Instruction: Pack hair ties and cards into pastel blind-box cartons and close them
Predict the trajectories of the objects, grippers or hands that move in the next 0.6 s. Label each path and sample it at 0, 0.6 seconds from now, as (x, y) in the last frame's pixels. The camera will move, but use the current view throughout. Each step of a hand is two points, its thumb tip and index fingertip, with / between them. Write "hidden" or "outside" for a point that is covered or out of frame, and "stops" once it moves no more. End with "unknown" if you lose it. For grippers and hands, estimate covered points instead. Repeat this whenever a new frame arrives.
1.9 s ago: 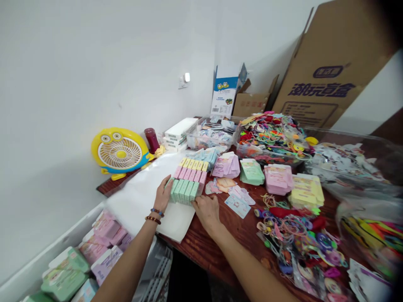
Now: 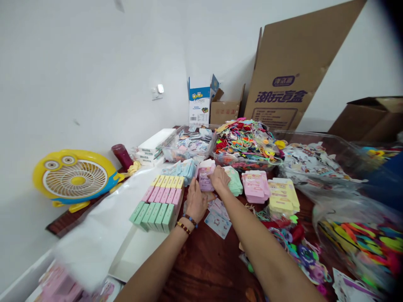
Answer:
left hand: (204, 197)/(198, 181) (214, 201)/(215, 184)

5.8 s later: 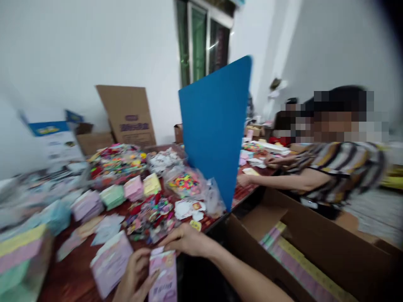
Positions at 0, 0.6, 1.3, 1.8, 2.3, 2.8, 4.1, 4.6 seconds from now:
purple blind-box carton: (163, 275) (151, 277) (144, 300) (105, 296) (81, 299) (105, 274) (164, 246) (162, 247)
yellow sticker card: (195, 226) (195, 226) (195, 226) (195, 226) (195, 226) (195, 226) (170, 234) (168, 234)
left hand: (159, 266)/(151, 254) (145, 266)/(145, 246) (136, 282)/(141, 267) (123, 288)/(98, 278) (98, 297)/(76, 299) (113, 284)/(94, 273) (166, 264)/(157, 240) (161, 261)/(154, 242)
right hand: (163, 250)/(157, 247) (151, 255)/(142, 247) (144, 267)/(145, 270) (109, 286)/(123, 287) (111, 243)/(114, 225) (115, 226)/(115, 228) (171, 227)/(171, 230) (170, 225)/(169, 230)

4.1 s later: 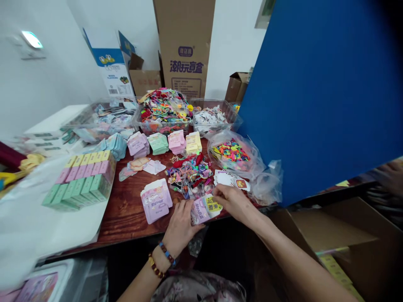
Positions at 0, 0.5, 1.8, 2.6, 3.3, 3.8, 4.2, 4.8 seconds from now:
purple blind-box carton: (201, 210) (199, 208) (199, 206) (197, 200) (181, 210) (188, 206) (180, 203) (194, 194)
small clear accessory packet: hidden hidden hidden hidden (208, 192) (205, 188) (211, 180) (221, 183)
left hand: (201, 225)/(197, 202) (196, 220)/(192, 201) (199, 216)/(192, 199) (200, 213)/(191, 196) (185, 220)/(172, 207) (195, 220)/(183, 201) (188, 216)/(178, 198) (198, 206)/(190, 187)

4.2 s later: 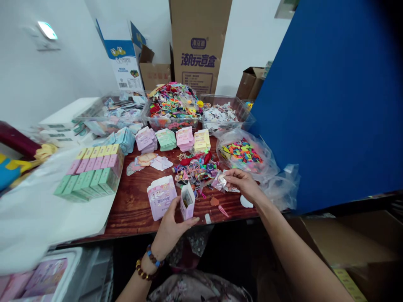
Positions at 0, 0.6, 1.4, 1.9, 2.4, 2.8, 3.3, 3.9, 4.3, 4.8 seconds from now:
purple blind-box carton: (187, 202) (201, 193) (205, 192) (208, 202) (202, 204) (201, 201) (198, 196) (198, 193) (212, 206) (219, 212)
small clear accessory packet: (220, 180) (230, 185) (221, 213) (234, 202) (208, 196) hidden hidden hidden hidden hidden
left hand: (195, 217)/(184, 197) (205, 206)/(197, 187) (206, 203)/(200, 185) (206, 213)/(200, 193) (205, 216)/(198, 195) (208, 213)/(198, 192) (207, 208)/(193, 192) (209, 205)/(191, 189) (206, 208)/(202, 191) unknown
right hand: (224, 179)/(225, 177) (233, 184)/(236, 185) (222, 210)/(223, 213) (230, 198)/(232, 197) (212, 196)/(209, 197) (209, 191)/(203, 195) (208, 196)/(202, 195) (218, 200)/(215, 191) (218, 202)/(215, 191) (219, 205)/(215, 196)

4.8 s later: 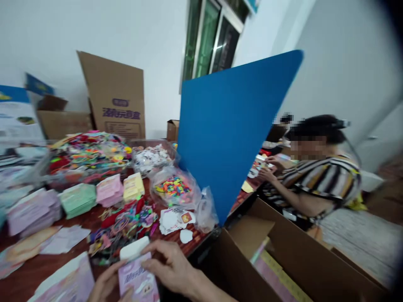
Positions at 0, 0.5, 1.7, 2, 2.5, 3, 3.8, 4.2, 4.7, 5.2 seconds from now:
purple blind-box carton: (138, 277) (141, 293) outside outside outside outside outside stops
right hand: (141, 265)/(139, 255) (144, 264)/(141, 253) (115, 285)/(105, 287) (116, 294)/(99, 297) outside outside/(68, 283) (72, 296)/(91, 285) (100, 287)/(109, 272) (116, 285)/(119, 285) (105, 288)/(105, 297)

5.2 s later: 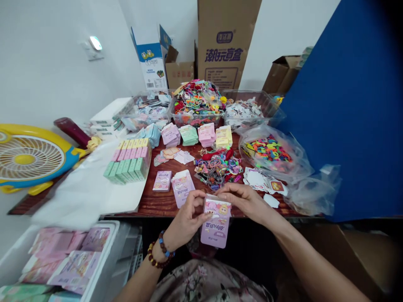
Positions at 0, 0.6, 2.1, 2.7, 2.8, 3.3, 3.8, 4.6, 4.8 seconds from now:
purple blind-box carton: (215, 221) (215, 221) (168, 189) (202, 191) (206, 192) (223, 196) (229, 202) (237, 201) (239, 200)
white rounded sticker card: (271, 200) (271, 200) (271, 200) (271, 200) (271, 200) (271, 200) (269, 199) (256, 196) (253, 196)
pale lilac card: hidden hidden (184, 155) (206, 180) (210, 186) hidden hidden hidden hidden
left hand: (213, 214)/(207, 198) (212, 213)/(209, 191) (178, 195)/(163, 184) (202, 203)/(196, 182) (206, 204)/(200, 182) (221, 208)/(214, 188) (226, 215)/(220, 192) (232, 213)/(231, 191) (235, 211)/(233, 189)
right hand: (219, 194)/(216, 199) (220, 201)/(207, 198) (188, 157)/(191, 156) (208, 179)/(209, 182) (211, 177)/(209, 178) (268, 182)/(267, 185) (269, 204)/(275, 203) (263, 192)/(262, 194) (251, 193)/(251, 196)

